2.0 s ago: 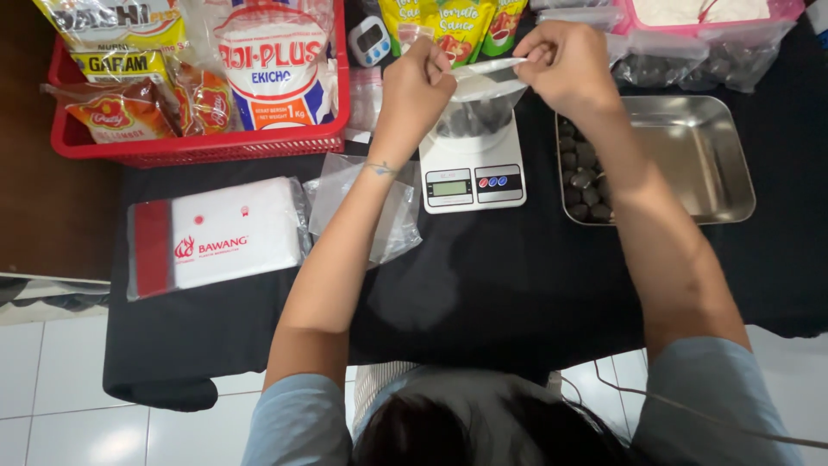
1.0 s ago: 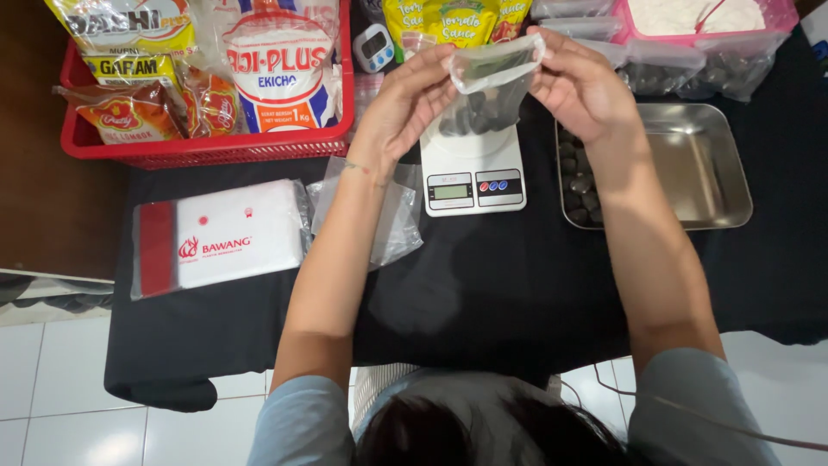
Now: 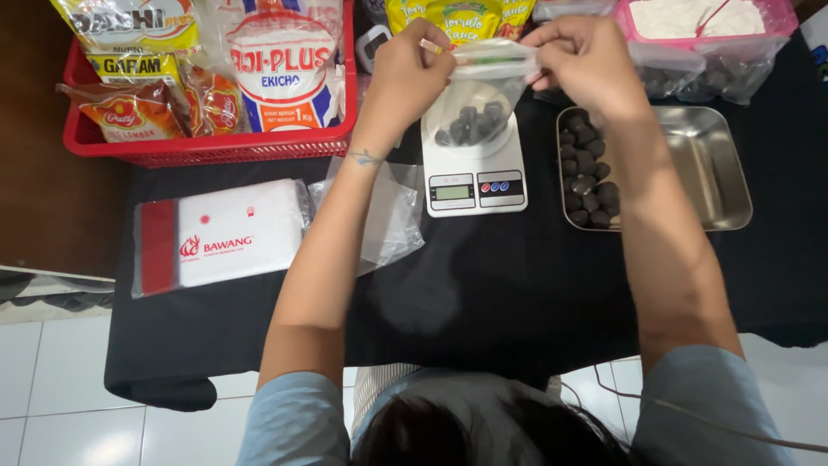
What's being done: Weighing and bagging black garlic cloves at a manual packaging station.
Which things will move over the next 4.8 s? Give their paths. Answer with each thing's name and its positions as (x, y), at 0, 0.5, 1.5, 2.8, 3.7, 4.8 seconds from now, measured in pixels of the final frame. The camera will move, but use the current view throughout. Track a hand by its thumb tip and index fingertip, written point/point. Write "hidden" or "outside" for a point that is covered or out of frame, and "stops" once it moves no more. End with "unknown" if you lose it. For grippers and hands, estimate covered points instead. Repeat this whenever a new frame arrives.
clear plastic bag of black garlic: (479, 95) (481, 99) (483, 122) (481, 81) (487, 79) (497, 69)
left hand: (441, 62)/(447, 56) (435, 59)/(438, 47) (458, 133)/(469, 80) (427, 27)/(438, 7) (460, 24)/(457, 4) (471, 16)/(474, 7)
right hand: (540, 54)/(520, 46) (547, 55)/(529, 31) (522, 99)/(507, 53) (553, 27)/(538, 22) (555, 21)/(548, 5) outside

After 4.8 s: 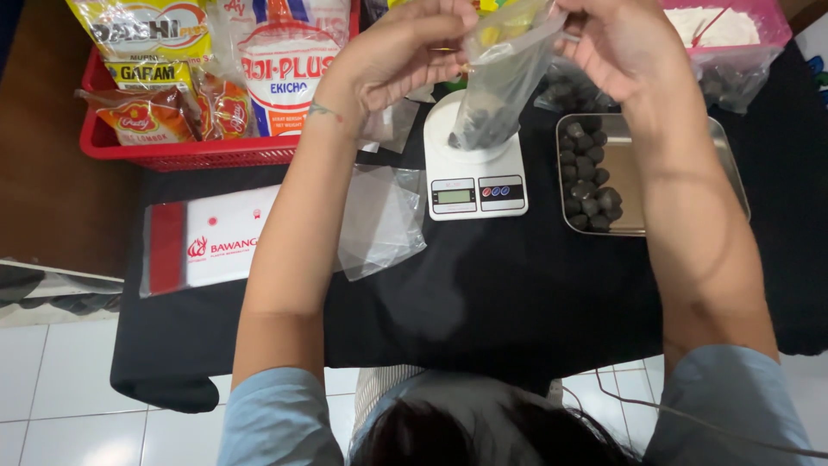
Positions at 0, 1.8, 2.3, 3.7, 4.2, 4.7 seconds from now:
clear plastic bag of black garlic: (498, 78) (495, 59) (495, 51) (488, 50) (485, 54) (482, 57)
right hand: (556, 1)/outside outside/(693, 0) outside/(604, 11) outside unknown

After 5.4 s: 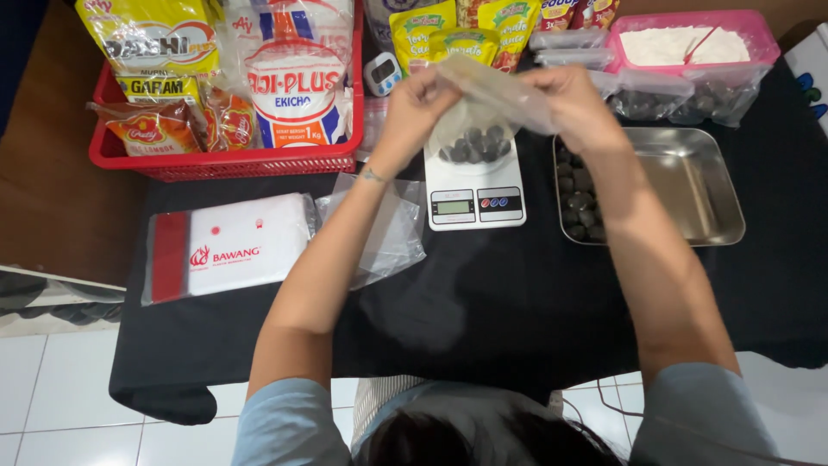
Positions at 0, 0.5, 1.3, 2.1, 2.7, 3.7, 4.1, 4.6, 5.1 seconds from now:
clear plastic bag of black garlic: (484, 111) (490, 76) (487, 82) (477, 120) (469, 103) (474, 110) (490, 105) (492, 111) (493, 120)
left hand: (466, 89)/(468, 77) (450, 2)/(454, 10) (458, 81)/(453, 96) (443, 90)/(444, 94) (475, 91)/(462, 94) (437, 69)/(448, 83) (454, 75)/(450, 76) (467, 101)/(472, 80) (462, 101)/(463, 90)
right hand: (506, 93)/(504, 87) outside/(565, 6) (528, 73)/(562, 17) (514, 74)/(516, 81) (487, 85)/(495, 85) (510, 88)/(505, 95) (535, 78)/(542, 75) (528, 88)/(531, 67) (531, 93)/(532, 77)

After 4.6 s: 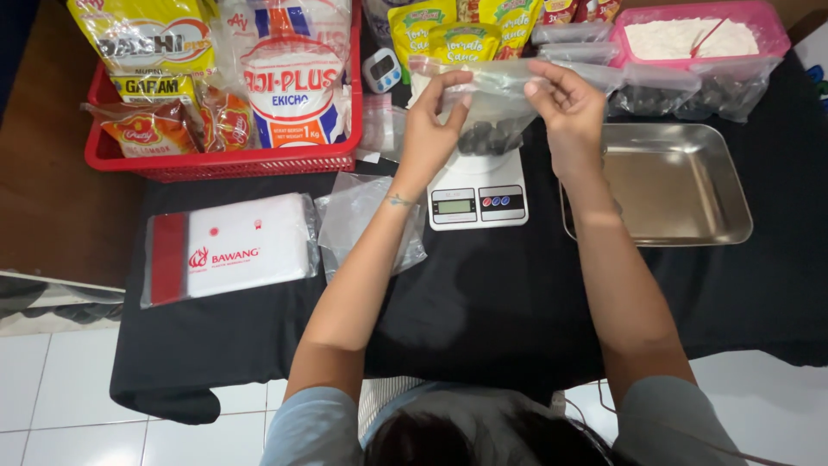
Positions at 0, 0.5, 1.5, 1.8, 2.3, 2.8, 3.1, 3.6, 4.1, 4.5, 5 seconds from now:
clear plastic bag of black garlic: (492, 110) (492, 119) (485, 126) (485, 127) (477, 131) (477, 134) (473, 139) (475, 143) (484, 133) (556, 105) (761, 78)
left hand: (466, 100)/(470, 78) (461, 100)/(462, 88) (455, 110)/(461, 93) (453, 103)/(450, 101) (448, 124)/(452, 99) (444, 114)/(445, 109) (439, 118)/(451, 116) (451, 143)/(455, 136) (454, 123)/(449, 128) (510, 94)/(499, 108) (431, 124)/(426, 132)
right hand: (528, 86)/(531, 64) (532, 91)/(533, 75) (519, 106)/(520, 85) (525, 100)/(520, 99) (500, 130)/(504, 104) (516, 106)/(515, 104) (506, 116)/(502, 111) (501, 138)/(505, 123) (517, 113)/(515, 113) (593, 76)/(589, 82) (820, 53)/(813, 69)

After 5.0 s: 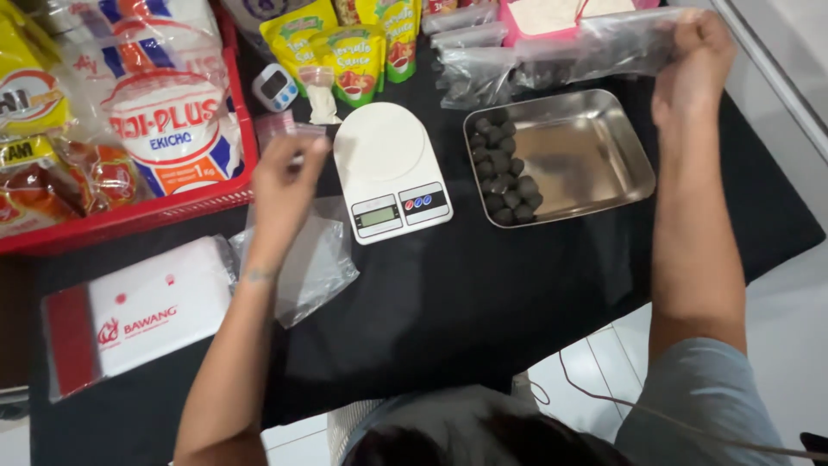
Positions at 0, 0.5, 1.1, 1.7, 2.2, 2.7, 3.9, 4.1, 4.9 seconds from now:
clear plastic bag of black garlic: (631, 43) (631, 64) (618, 73) (570, 100) stops
empty clear plastic bag: (310, 259) (310, 259) (310, 259) (310, 259) (310, 259) (298, 259) (325, 183) (334, 159) (438, 123)
left hand: (324, 144)/(322, 152) (264, 230)/(269, 238) (263, 244)/(265, 248) (302, 197)/(302, 189) (328, 213)/(307, 186) (315, 202)/(309, 202) (369, 93)/(368, 96) (364, 93)/(365, 100) (313, 133)/(321, 141)
right hand: (682, 9)/(678, 25) (669, 56)/(666, 48) (649, 61)/(651, 54) (604, 54)/(611, 33) (380, 234)/(371, 218) (392, 226)/(381, 212) (380, 55)/(397, 64) (396, 40)/(404, 61) outside/(590, 31)

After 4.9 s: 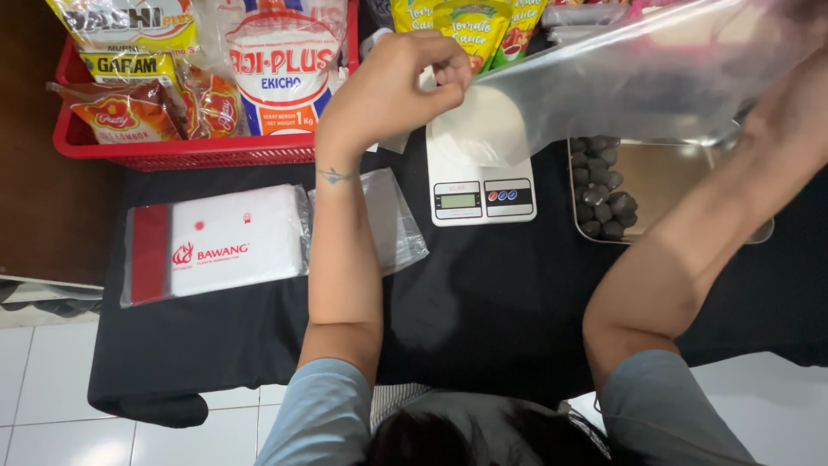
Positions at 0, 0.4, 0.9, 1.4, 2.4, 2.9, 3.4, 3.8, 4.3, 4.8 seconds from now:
empty clear plastic bag: (634, 80) (627, 79) (621, 74) (558, 111) (511, 84) (513, 131) (492, 95) (463, 54) (475, 36) (560, 29)
left hand: (455, 81)/(460, 92) (420, 85)/(434, 85) (394, 51)/(386, 53) (576, 68)/(579, 39) outside/(470, 2) (535, 25)/(535, 38) outside outside outside (380, 23)/(385, 23)
right hand: outside/(787, 25) outside/(812, 27) outside/(780, 11) (549, 42)/(596, 29) (554, 26)/(591, 15) (539, 71)/(512, 68) (530, 90)/(517, 89) (582, 94)/(570, 93) (653, 40)/(657, 30) outside

